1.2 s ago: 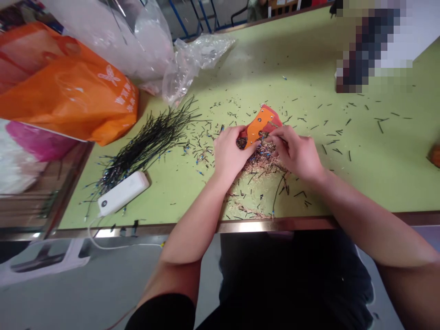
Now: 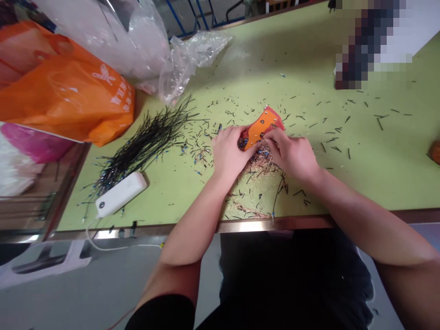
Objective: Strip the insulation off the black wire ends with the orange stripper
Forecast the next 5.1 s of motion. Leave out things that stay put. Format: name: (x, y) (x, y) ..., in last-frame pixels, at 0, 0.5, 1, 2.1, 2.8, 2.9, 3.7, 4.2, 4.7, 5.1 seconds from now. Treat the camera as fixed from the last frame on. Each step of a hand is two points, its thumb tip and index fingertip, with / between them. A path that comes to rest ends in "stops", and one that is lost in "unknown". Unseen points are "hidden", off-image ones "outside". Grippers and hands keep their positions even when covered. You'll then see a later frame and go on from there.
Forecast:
orange wire stripper: (256, 130) (257, 130) (255, 129) (256, 130) (261, 131) (261, 133) (258, 130) (264, 142) (236, 125) (235, 126)
single black wire: (282, 178) (282, 178) (283, 178) (284, 179) (287, 176) (287, 176) (288, 173) (291, 174) (292, 162) (287, 161)
left hand: (256, 143)/(248, 131) (257, 144)/(250, 130) (258, 144)/(248, 131) (257, 145)/(249, 131) (266, 148)/(257, 135) (267, 150)/(258, 137) (265, 146)/(253, 134) (267, 156)/(265, 149) (252, 139)/(252, 136) (253, 145)/(252, 144)
right hand: (269, 139)/(268, 141) (269, 138)/(268, 141) (270, 138)/(268, 138) (270, 140)/(268, 141) (283, 124)/(281, 125) (285, 126)/(283, 129) (289, 121)/(284, 123) (289, 125)/(275, 128) (299, 115)/(282, 108) (280, 125)/(275, 122)

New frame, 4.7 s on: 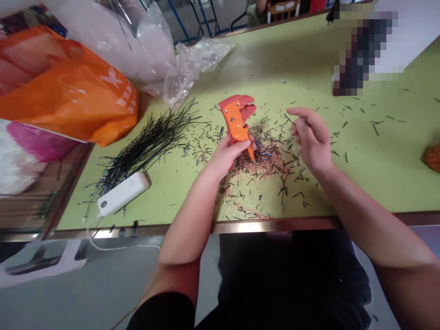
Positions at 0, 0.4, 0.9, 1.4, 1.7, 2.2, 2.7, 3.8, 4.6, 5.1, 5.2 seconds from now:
orange wire stripper: (237, 128) (237, 129) (248, 135) (256, 140) (257, 141) (257, 142) (258, 143) stops
single black wire: (291, 165) (286, 164) (292, 166) (294, 168) (294, 168) (293, 169) (296, 170) (285, 174) (284, 177) stops
left hand: (253, 142)/(252, 139) (254, 148)/(253, 147) (264, 143)/(255, 156) (266, 154)/(267, 160) (267, 154)/(266, 160) (271, 154)/(261, 165) (276, 151)/(259, 167) (262, 153)/(271, 166) (272, 153)/(269, 168) (278, 151)/(266, 167) (279, 152)/(264, 167)
right hand: (298, 120)/(282, 113) (280, 129)/(275, 126) (291, 124)/(287, 123) (286, 126)/(282, 127) (284, 129)/(280, 131) (284, 130)/(281, 132) (285, 129)/(284, 135) (275, 137)/(274, 142) (270, 140)/(265, 144) stops

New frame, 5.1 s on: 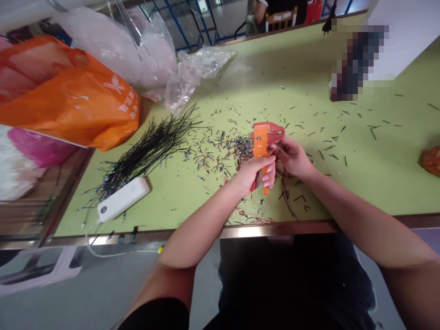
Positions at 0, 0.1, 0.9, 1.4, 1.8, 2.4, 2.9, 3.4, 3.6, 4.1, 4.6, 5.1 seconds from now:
orange wire stripper: (261, 150) (260, 150) (262, 150) (260, 148) (260, 150) (260, 150) (260, 146) (248, 142) (259, 149) stops
single black wire: (283, 182) (283, 181) (296, 173) (296, 173) (297, 172) (297, 172) (306, 173) (300, 175) (300, 180) (297, 181) stops
left hand: (279, 156)/(267, 171) (280, 157)/(265, 171) (270, 162)/(273, 167) (269, 161)/(271, 164) (271, 162)/(268, 168) (277, 159)/(264, 172) (269, 154)/(262, 165) (257, 151)/(262, 160) (268, 162)/(272, 169) (267, 164)/(273, 171) (275, 161)/(268, 171) (280, 160)/(264, 171)
right hand: (269, 146)/(265, 148) (268, 147)/(264, 148) (282, 132)/(281, 136) (284, 131)/(287, 135) (282, 133)/(286, 137) (280, 132)/(282, 137) (289, 126)/(289, 135) (278, 139)/(277, 145) (275, 144)/(274, 152) (273, 146)/(269, 149) stops

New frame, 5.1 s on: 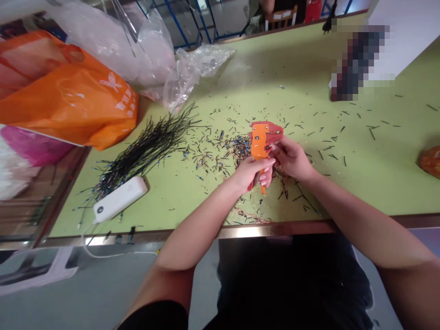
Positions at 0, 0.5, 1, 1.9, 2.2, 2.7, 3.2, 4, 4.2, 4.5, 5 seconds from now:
orange wire stripper: (258, 150) (253, 143) (259, 148) (259, 149) (259, 150) (260, 150) (217, 133) (258, 149) (260, 150) stops
single black wire: (296, 182) (301, 174) (303, 175) (306, 174) (306, 175) (313, 173) (309, 175) (301, 177) stops
left hand: (279, 160)/(264, 171) (264, 154)/(264, 159) (266, 161)/(267, 167) (267, 162)/(266, 167) (274, 161)/(262, 172) (275, 159)/(262, 172) (233, 134)/(234, 144) (263, 161)/(271, 171) (267, 172)/(275, 169) (270, 178)/(282, 167) (275, 166)/(273, 173)
right hand: (269, 145)/(266, 151) (276, 136)/(276, 140) (280, 132)/(280, 138) (282, 137)/(284, 135) (283, 136)/(285, 135) (287, 134)/(281, 136) unknown

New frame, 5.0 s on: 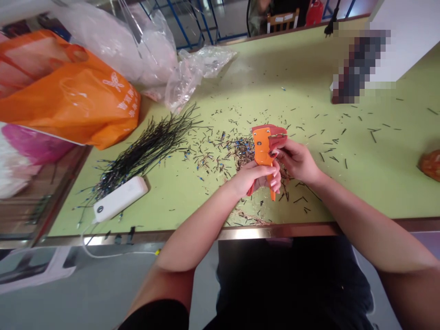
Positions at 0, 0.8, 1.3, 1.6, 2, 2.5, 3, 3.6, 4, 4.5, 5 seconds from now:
orange wire stripper: (263, 155) (260, 152) (253, 144) (258, 147) (260, 149) stops
single black wire: (300, 182) (299, 182) (306, 177) (309, 177) (306, 175) (295, 172) (302, 175) (299, 175) (298, 174) (299, 175) (305, 177)
left hand: (277, 168)/(274, 175) (279, 163)/(264, 174) (265, 155)/(264, 164) (267, 160)/(267, 165) (269, 163)/(269, 165) (267, 163)/(268, 164) (268, 164)/(268, 164) (271, 163)/(266, 168) (270, 162)/(264, 167) (274, 163)/(263, 170) (276, 159)/(262, 170)
right hand: (272, 151)/(268, 154) (273, 148)/(269, 152) (281, 138)/(279, 142) (286, 134)/(283, 137) (283, 137)/(281, 138) (285, 140)/(281, 137) (286, 142)/(286, 139) (285, 142)/(288, 140) (285, 143)/(288, 139) (285, 142)/(288, 139) (287, 138)/(281, 137)

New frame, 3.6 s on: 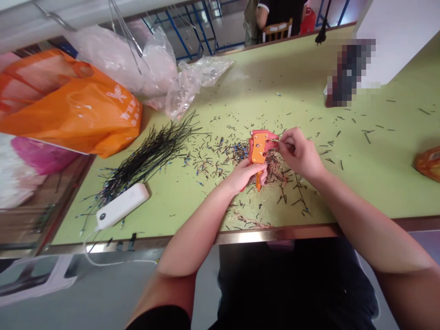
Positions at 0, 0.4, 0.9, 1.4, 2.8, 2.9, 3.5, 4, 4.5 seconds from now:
single black wire: (296, 177) (295, 176) (295, 177) (302, 179) (274, 154) (274, 153) (275, 152) (269, 147) (270, 145)
left hand: (268, 167)/(263, 172) (267, 166)/(262, 171) (271, 166)/(260, 173) (272, 162)/(259, 174) (264, 170)/(270, 177) (264, 171)/(271, 176) (271, 178)/(283, 160) (264, 172)/(271, 147) (263, 171)/(266, 141)
right hand: (281, 146)/(283, 143) (281, 146)/(284, 142) (281, 146)/(283, 142) (283, 141)/(277, 141) (273, 150)/(269, 152) (273, 150)/(269, 152) (278, 151)/(270, 152) (275, 146)/(269, 147) (275, 147)/(269, 148)

